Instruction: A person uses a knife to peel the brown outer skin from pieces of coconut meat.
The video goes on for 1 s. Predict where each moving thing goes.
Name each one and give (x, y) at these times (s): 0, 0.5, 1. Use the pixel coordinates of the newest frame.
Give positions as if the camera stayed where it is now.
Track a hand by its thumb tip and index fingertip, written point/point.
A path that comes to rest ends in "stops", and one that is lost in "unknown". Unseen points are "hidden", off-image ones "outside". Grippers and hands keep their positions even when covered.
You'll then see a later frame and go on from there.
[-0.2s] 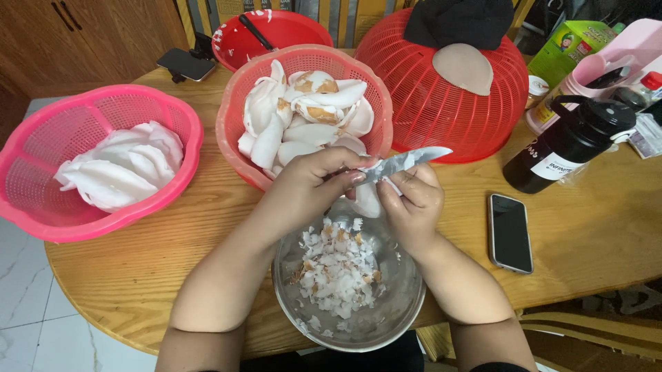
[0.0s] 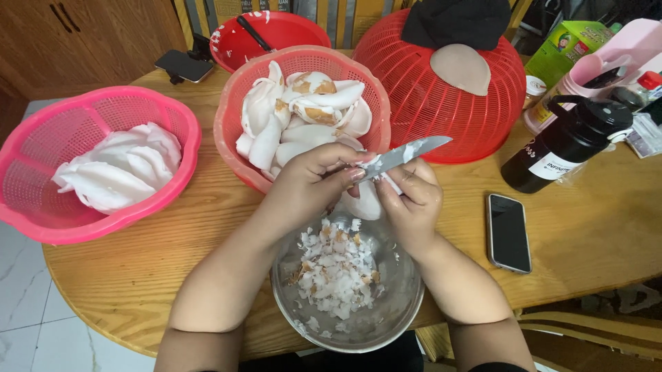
small steel knife: (401, 156) (384, 191) (394, 295)
left hand: (364, 168)/(374, 159) (341, 193)/(353, 185) (343, 261)/(378, 280)
right hand: (375, 176)/(378, 167) (391, 156)/(387, 147) (397, 143)/(388, 135)

